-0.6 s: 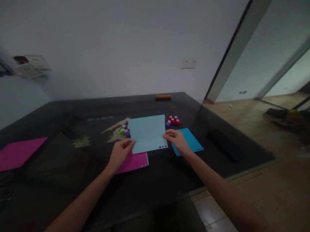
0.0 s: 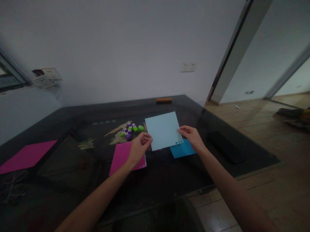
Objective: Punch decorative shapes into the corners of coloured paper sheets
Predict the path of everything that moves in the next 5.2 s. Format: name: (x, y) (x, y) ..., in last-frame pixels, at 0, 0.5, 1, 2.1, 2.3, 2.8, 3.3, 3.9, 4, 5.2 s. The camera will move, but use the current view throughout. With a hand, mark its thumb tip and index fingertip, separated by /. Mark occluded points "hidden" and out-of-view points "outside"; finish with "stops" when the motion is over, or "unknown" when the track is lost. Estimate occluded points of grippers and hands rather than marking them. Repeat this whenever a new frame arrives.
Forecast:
light blue paper sheet: (163, 130) (183, 138) (183, 142) stops
left hand: (153, 139)/(151, 138) (175, 145)/(174, 144) (174, 149)/(174, 146) (176, 157)/(177, 149) (176, 157)/(177, 149) (179, 157)/(179, 147) (126, 141)/(130, 138) (125, 146)/(125, 140) (127, 148)/(126, 141) (122, 144)/(124, 141)
right hand: (178, 130)/(179, 130) (195, 137)/(195, 134) (194, 142)/(193, 139) (195, 137)/(194, 135) (194, 137)/(194, 135) (194, 136)/(194, 134) (195, 130)/(196, 131) (145, 141)/(144, 140) (139, 144)/(140, 138) (139, 149)/(138, 138)

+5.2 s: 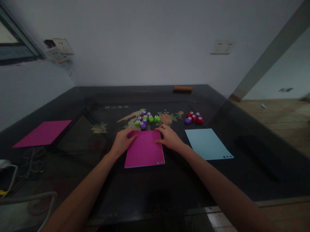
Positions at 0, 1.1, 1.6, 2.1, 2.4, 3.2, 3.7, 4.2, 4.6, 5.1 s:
magenta paper sheet: (145, 148) (148, 138) (150, 132) (151, 132) (160, 124) (192, 115) (191, 114) (187, 116) (188, 115) (190, 111)
green craft punch: (137, 123) (137, 123) (137, 123) (137, 123) (137, 123) (137, 123) (136, 123) (128, 116) (133, 113) (162, 134)
left hand: (138, 134)/(139, 131) (138, 129)/(137, 125) (142, 133)/(141, 133) (143, 134)/(143, 134) (134, 127)/(138, 132) (136, 119)/(137, 117) (139, 126)/(139, 120) (133, 118)/(129, 114) (139, 115)/(135, 109) (164, 134)/(162, 130)
right hand: (155, 143)/(154, 130) (156, 136)/(160, 138) (159, 135)/(161, 137) (160, 138)/(160, 136) (165, 131)/(169, 133) (189, 127)/(189, 125) (189, 127)/(189, 125) (184, 130)/(185, 127) (185, 130)/(185, 126) (186, 128)/(185, 125)

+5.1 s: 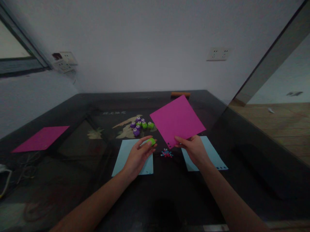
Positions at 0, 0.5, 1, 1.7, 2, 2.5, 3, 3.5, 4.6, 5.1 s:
magenta paper sheet: (177, 120) (176, 122) (177, 121) (174, 122) (173, 122) (170, 124) (167, 126) (164, 128) stops
green craft punch: (151, 142) (154, 147) (157, 148) (157, 148) (157, 148) (158, 149) (160, 150) stops
left hand: (152, 142)/(152, 138) (158, 148)/(157, 142) (160, 150)/(158, 144) (160, 151)/(159, 145) (160, 151)/(159, 145) (161, 152)/(158, 146) (162, 153)/(162, 150) stops
right hand: (175, 137)/(176, 133) (173, 139)/(174, 136) (172, 139)/(174, 137) (171, 140)/(172, 140) (171, 140)/(173, 140) (169, 142)/(172, 143) (166, 145)/(168, 148) stops

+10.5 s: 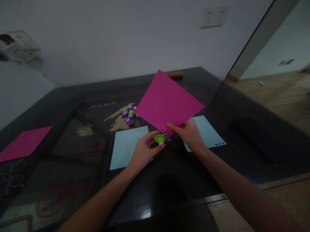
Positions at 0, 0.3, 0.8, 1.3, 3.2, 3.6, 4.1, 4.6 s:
magenta paper sheet: (168, 103) (170, 102) (170, 101) (172, 99) (217, 88) (217, 89) (207, 93) (191, 106)
green craft punch: (159, 139) (158, 140) (158, 140) (156, 138) (175, 104) (177, 102) stops
left hand: (165, 145)/(162, 132) (161, 146)/(162, 131) (157, 145)/(164, 132) (156, 144)/(160, 134) (175, 107)/(174, 103) (175, 106)/(176, 102) (168, 105)/(169, 100) (171, 107)/(172, 106)
right hand: (167, 124)/(169, 126) (168, 123)/(169, 124) (169, 122)/(170, 123) (170, 121)/(171, 122) (215, 104)/(212, 105) (216, 104)/(212, 104) (210, 107)/(207, 108) (200, 118)/(198, 119)

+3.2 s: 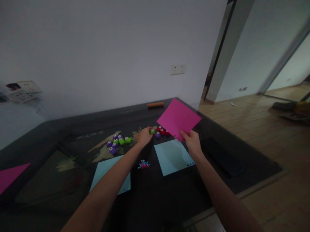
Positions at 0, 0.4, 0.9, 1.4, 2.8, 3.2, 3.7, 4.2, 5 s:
magenta paper sheet: (179, 119) (179, 119) (173, 122) (161, 134) (171, 144) (172, 153) (173, 154) stops
left hand: (155, 133)/(154, 130) (155, 133)/(155, 129) (147, 132)/(148, 128) (146, 135)/(148, 134) (157, 149)/(157, 146) (158, 158)/(158, 152) (159, 160)/(160, 155) (160, 155)/(160, 155) (163, 151)/(161, 153)
right hand: (179, 130)/(179, 131) (180, 130)/(179, 130) (176, 133)/(176, 133) (168, 143)/(168, 144) (183, 140)/(183, 138) (184, 147)/(185, 147) (184, 148)/(184, 147) (183, 148)/(185, 146) (183, 146)/(183, 146)

